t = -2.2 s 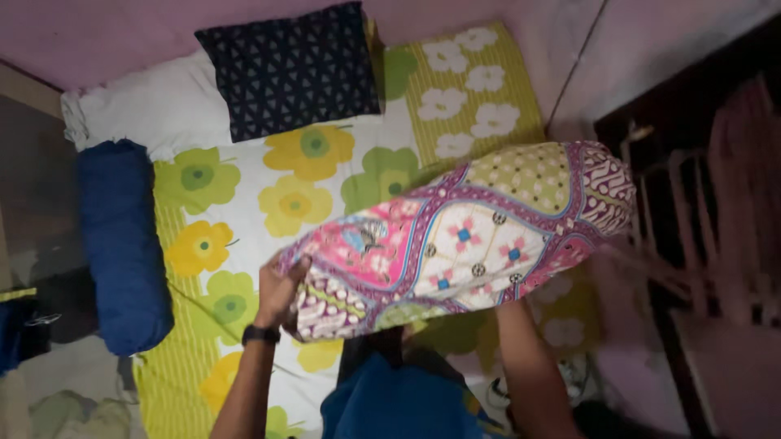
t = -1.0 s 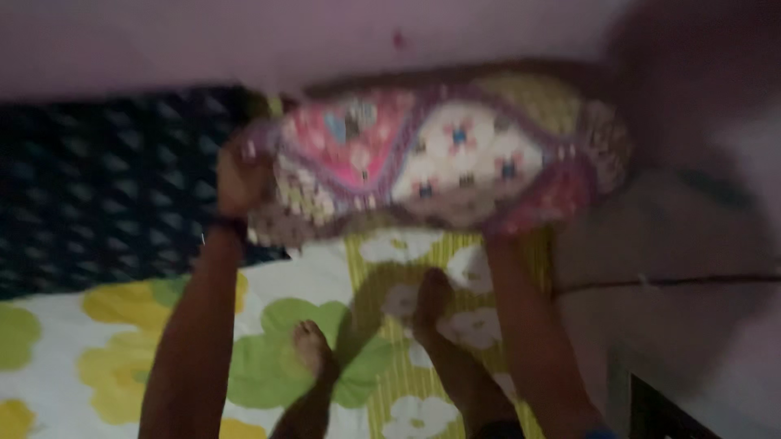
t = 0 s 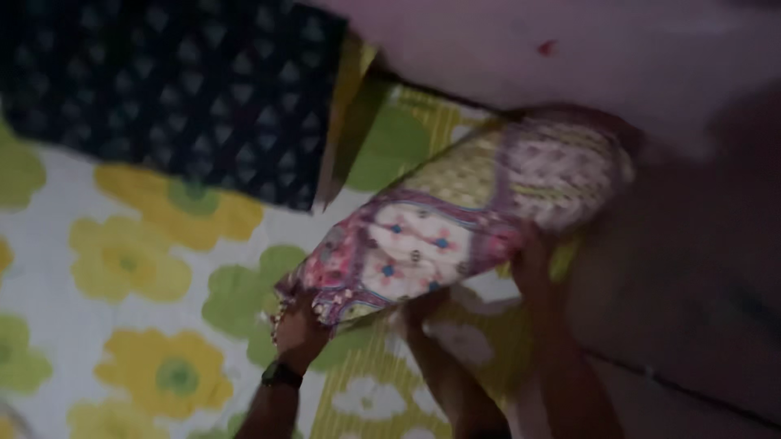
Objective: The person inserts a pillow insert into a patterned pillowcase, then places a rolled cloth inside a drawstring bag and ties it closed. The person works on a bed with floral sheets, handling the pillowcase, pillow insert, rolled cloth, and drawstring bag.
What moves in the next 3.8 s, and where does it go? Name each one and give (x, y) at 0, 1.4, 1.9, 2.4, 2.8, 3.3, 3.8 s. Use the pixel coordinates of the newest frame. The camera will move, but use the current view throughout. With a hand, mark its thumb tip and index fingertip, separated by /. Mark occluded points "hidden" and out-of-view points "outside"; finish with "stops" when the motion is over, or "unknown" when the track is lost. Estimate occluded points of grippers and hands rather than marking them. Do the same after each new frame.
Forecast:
pink and purple patterned bolster: (449, 219) (363, 241) (207, 152) (115, 116) outside (216, 80) (216, 80)
left hand: (339, 311)/(323, 281) (292, 328)/(275, 313) (171, 220)/(154, 245) (114, 198)/(109, 208) outside outside outside
right hand: (547, 216)/(538, 210) (458, 217)/(448, 222) (268, 44)/(277, 47) (160, 62)/(149, 17) outside outside outside

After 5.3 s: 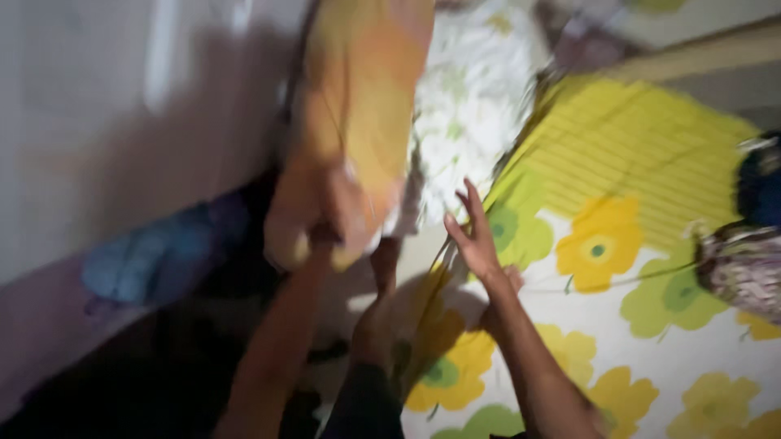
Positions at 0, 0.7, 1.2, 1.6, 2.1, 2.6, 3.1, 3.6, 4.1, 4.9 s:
orange bolster with drawstring cover: (356, 116) outside outside outside outside outside outside outside outside outside
left hand: (383, 209)/(360, 184) outside outside outside outside outside outside outside outside outside
right hand: (444, 213)/(467, 176) outside outside outside outside outside outside outside outside outside

